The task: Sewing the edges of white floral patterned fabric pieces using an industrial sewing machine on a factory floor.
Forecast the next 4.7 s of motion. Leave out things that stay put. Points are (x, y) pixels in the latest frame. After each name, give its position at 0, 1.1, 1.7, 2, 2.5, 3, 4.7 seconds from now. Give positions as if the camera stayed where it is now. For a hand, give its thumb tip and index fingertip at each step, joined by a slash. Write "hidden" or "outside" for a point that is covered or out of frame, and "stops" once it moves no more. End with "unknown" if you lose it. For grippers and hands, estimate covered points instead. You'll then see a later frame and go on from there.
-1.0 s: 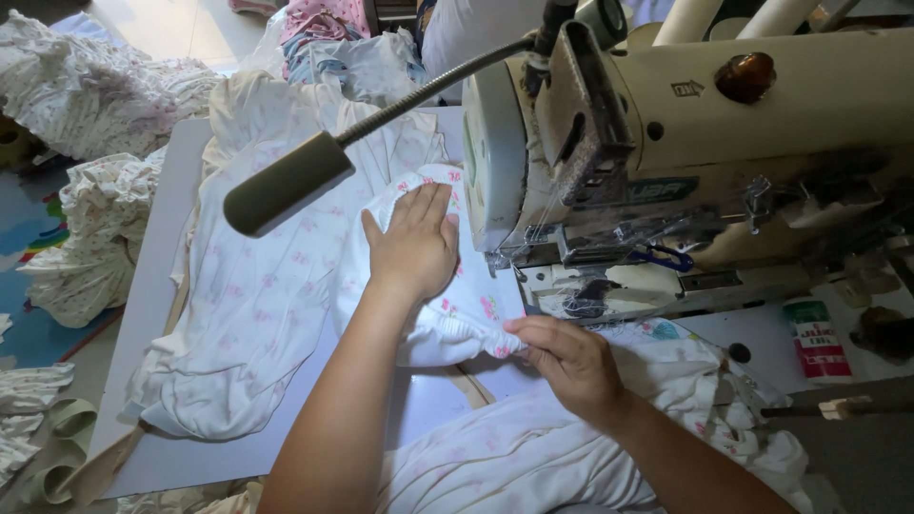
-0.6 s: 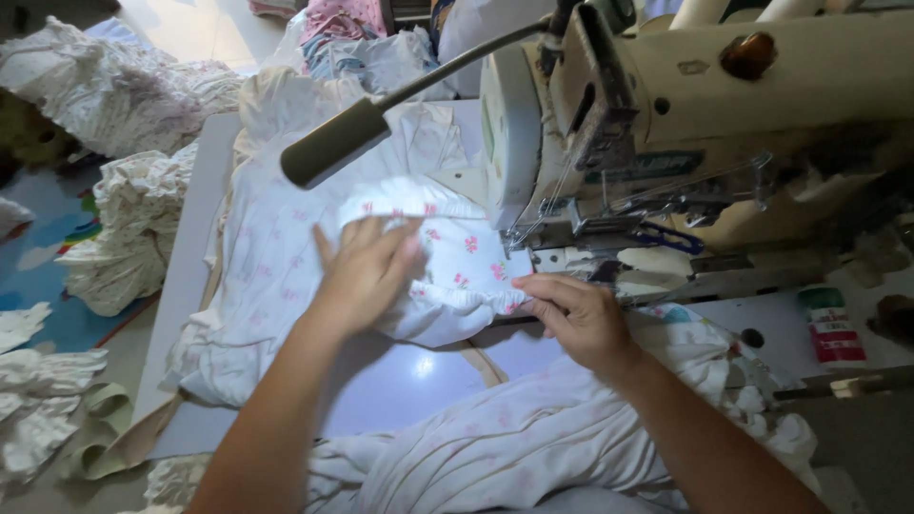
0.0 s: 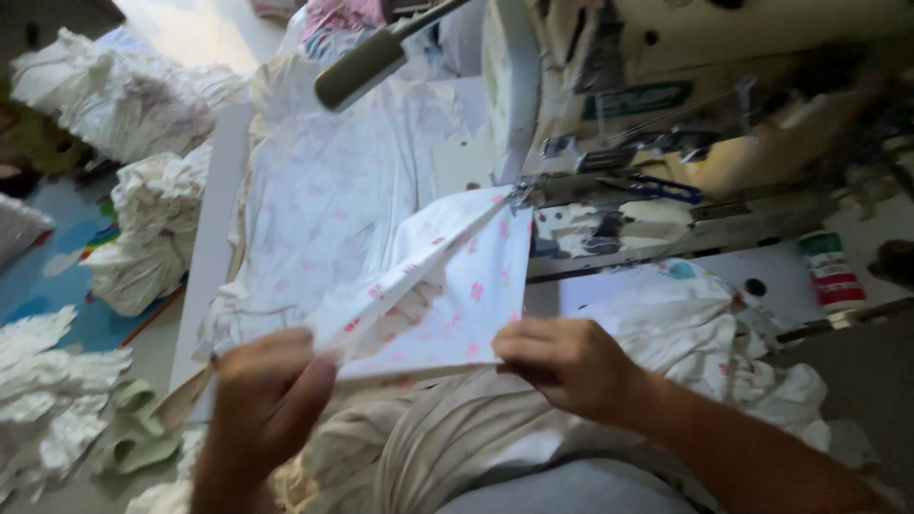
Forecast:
white fabric piece with pink flowers: (436, 293) (471, 241) (464, 235) (463, 232) (449, 219) (441, 217) (443, 211)
left hand: (338, 346)/(299, 391) (482, 184)/(469, 158) (492, 180)/(494, 175) (491, 181)/(495, 161) (494, 187)/(498, 153) (484, 172)/(485, 141) (493, 197)/(487, 191)
right hand: (499, 368)/(499, 359) (538, 300)/(529, 285) (546, 292)/(531, 283) (545, 283)/(533, 276) (537, 262)/(528, 256) (537, 249)/(525, 245) unknown

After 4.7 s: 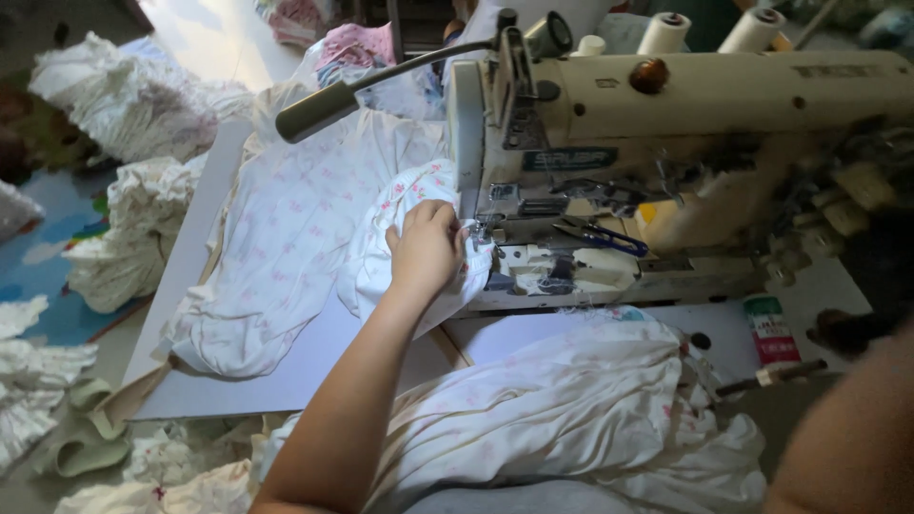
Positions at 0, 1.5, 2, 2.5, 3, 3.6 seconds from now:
white fabric piece with pink flowers: (411, 240) (412, 219) (390, 211) (388, 238) (386, 240) (391, 260)
blue-handled thread snips: (601, 236) (608, 221) (572, 284) (516, 288) (466, 257) (619, 230)
left hand: (458, 231)/(454, 225) (416, 237)/(409, 235) (439, 178)/(445, 169) (441, 269)/(442, 267) (438, 265)/(440, 268) (413, 328)/(418, 302)

